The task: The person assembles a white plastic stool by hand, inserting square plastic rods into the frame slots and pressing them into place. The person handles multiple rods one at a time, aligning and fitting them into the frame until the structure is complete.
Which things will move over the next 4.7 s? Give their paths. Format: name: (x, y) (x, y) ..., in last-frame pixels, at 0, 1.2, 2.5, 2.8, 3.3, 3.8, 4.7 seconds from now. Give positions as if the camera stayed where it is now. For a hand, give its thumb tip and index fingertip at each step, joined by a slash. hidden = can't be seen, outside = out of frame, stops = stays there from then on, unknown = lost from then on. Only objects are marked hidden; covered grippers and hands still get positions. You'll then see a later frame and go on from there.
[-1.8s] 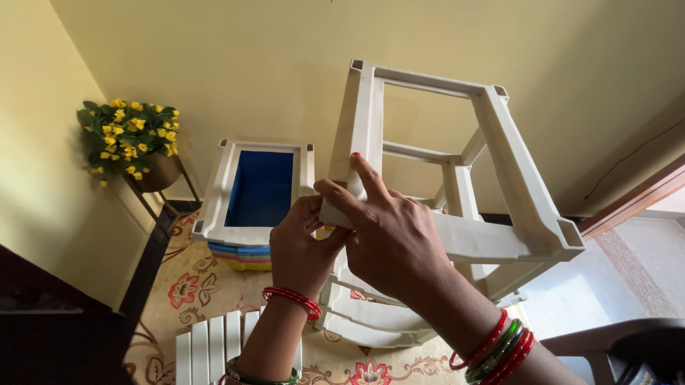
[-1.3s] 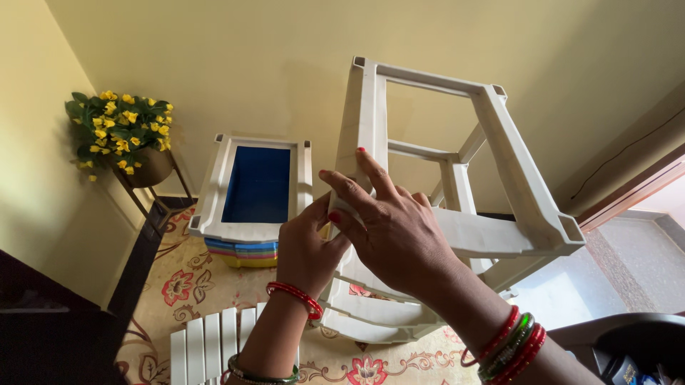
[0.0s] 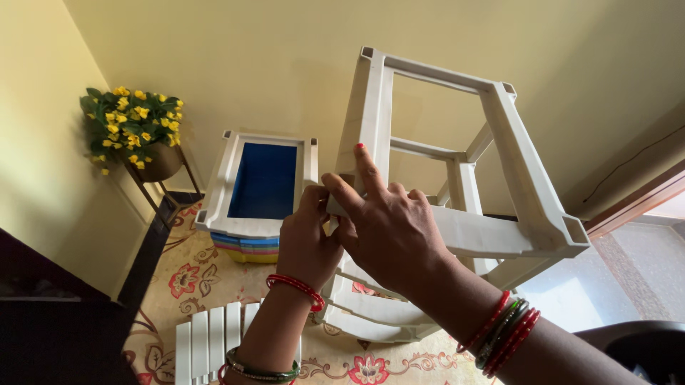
white plastic rectangular frame: (449, 156) (442, 157) (461, 171) (465, 155) (421, 159) (397, 165) (416, 151)
left hand: (349, 211)/(333, 197) (341, 161)/(334, 157) (467, 198)/(455, 159) (496, 179)/(487, 139) (489, 145)/(488, 108) (477, 136)/(473, 90) (506, 120)/(473, 106)
right hand: (344, 223)/(331, 173) (339, 241)/(358, 155) (493, 253)/(507, 189) (530, 222)/(530, 164) (516, 166)/(516, 124) (495, 151)/(500, 105) (490, 133)/(492, 111)

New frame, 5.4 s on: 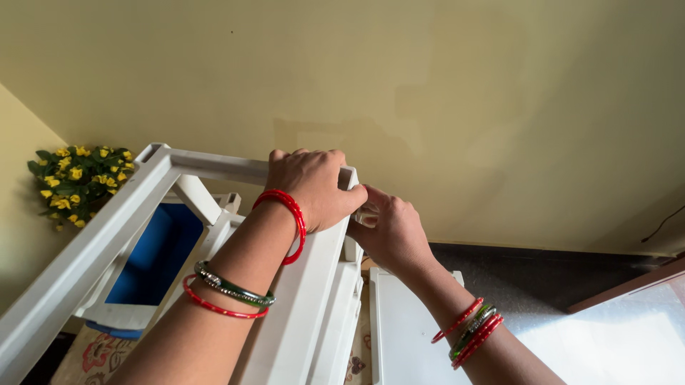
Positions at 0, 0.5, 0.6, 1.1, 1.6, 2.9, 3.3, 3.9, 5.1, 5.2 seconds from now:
white plastic rectangular frame: (198, 278) (196, 281) (196, 281) (195, 285) (196, 283) (188, 286) stops
left hand: (358, 192)/(338, 187) (356, 187)/(334, 180) (353, 185)/(332, 180) (352, 183)/(330, 172) (355, 176)/(338, 168) (347, 171)/(330, 177) (341, 156)/(316, 191) (347, 166)/(325, 202) (277, 154)/(238, 125) (269, 156)/(232, 123)
right hand: (342, 224)/(350, 194) (349, 215)/(348, 201) (349, 215)/(348, 192) (341, 218)/(342, 195) (338, 215)/(336, 191) (332, 220)/(327, 184) (338, 195)/(330, 187) (339, 198)/(331, 194) (296, 190)/(306, 144) (293, 189)/(306, 141)

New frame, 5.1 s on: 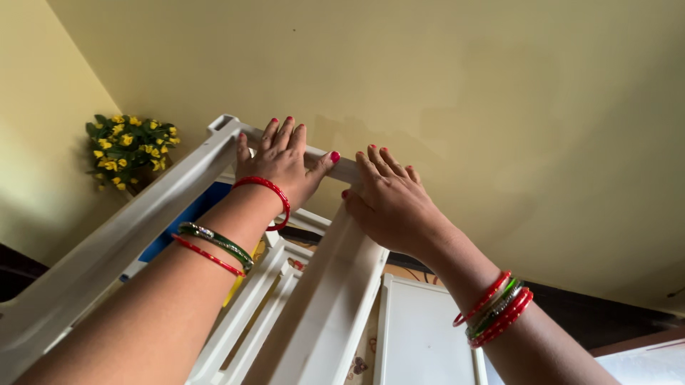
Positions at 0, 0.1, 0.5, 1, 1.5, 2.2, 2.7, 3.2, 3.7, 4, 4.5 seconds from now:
white plastic rectangular frame: (225, 267) (220, 267) (312, 277) (356, 273) (364, 271) (363, 273) (366, 274) (370, 275) (375, 280) stops
left hand: (334, 159)/(300, 124) (326, 159)/(294, 121) (321, 193)/(308, 146) (285, 190)/(312, 172) (315, 204)/(322, 182) (322, 203)/(323, 187) (323, 208)/(326, 185) (324, 210)/(328, 198) (326, 211)/(328, 204) stops
right hand: (348, 196)/(363, 155) (345, 194)/(362, 152) (338, 211)/(342, 162) (300, 177)/(320, 167) (298, 189)/(328, 188) (294, 186)/(324, 179) (296, 188)/(327, 185) (296, 192)/(329, 185) (296, 193)/(328, 184) (296, 195)/(328, 184) (303, 186)/(328, 182)

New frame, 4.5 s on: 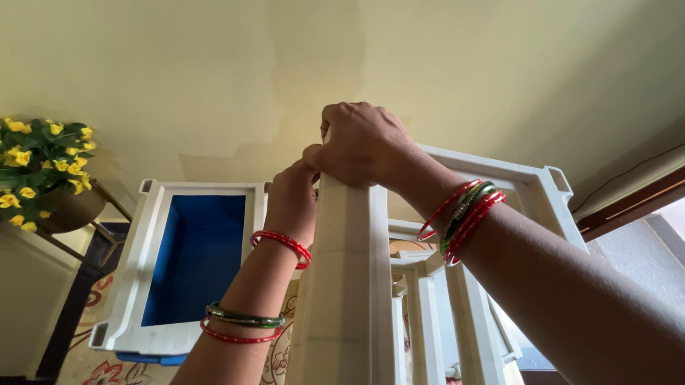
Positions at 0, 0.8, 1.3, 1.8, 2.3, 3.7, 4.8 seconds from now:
white plastic rectangular frame: (441, 251) (446, 250) (438, 246) (433, 248) (429, 251) (387, 294) (409, 311)
left hand: (334, 181)/(328, 168) (325, 169)/(323, 152) (318, 164)/(317, 154) (335, 179)/(326, 166) (286, 139)/(290, 134) (394, 192)/(393, 124) (482, 302)/(465, 216)
right hand: (313, 157)/(335, 141) (316, 132)/(327, 135) (308, 146)/(332, 130) (305, 142)/(325, 128) (330, 95)/(345, 74) (409, 199)/(445, 120) (481, 326)/(497, 228)

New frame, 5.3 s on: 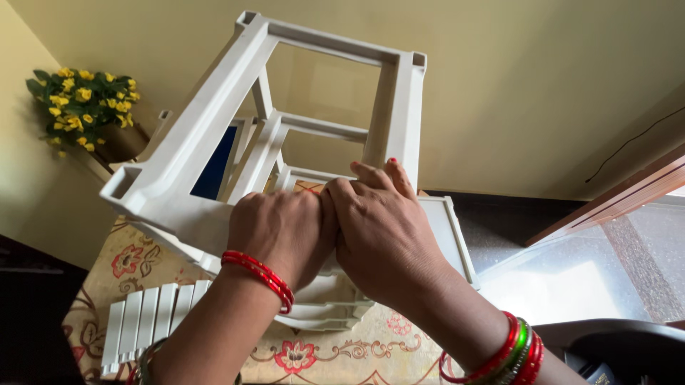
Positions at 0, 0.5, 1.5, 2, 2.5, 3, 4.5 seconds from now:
white plastic rectangular frame: (305, 134) (278, 137) (276, 138) (279, 138) (285, 140) stops
left hand: (325, 208)/(311, 236) (303, 204)/(299, 218) (138, 144)/(157, 156) (137, 151)/(175, 156) (153, 157)/(175, 165) (148, 157)/(174, 174) (169, 218)/(168, 191)
right hand: (339, 219)/(336, 199) (315, 213)/(318, 200) (159, 185)/(192, 143) (160, 195)/(201, 146) (156, 192)/(196, 142) (167, 185)/(196, 137) (133, 214)/(110, 161)

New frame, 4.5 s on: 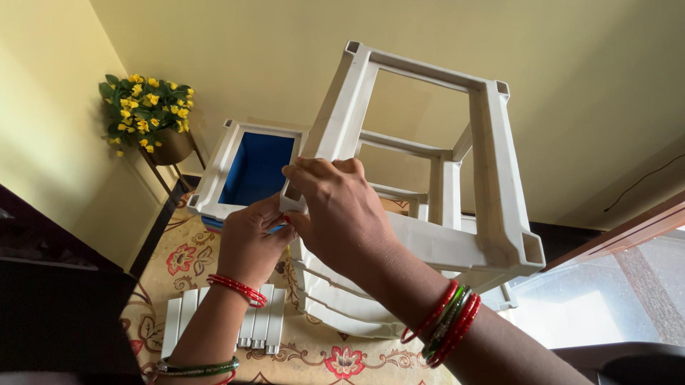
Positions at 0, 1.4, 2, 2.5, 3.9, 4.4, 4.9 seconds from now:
left hand: (300, 224)/(300, 199) (300, 216)/(282, 154) (299, 223)/(274, 153) (292, 249)/(292, 184) (204, 329)/(188, 252) (93, 349)/(70, 277) (118, 325)/(97, 265)
right hand: (300, 219)/(287, 168) (304, 212)/(300, 163) (300, 230)/(297, 184) (372, 274)/(407, 190) (226, 339)/(213, 270) (113, 358)/(91, 290) (126, 329)/(115, 274)

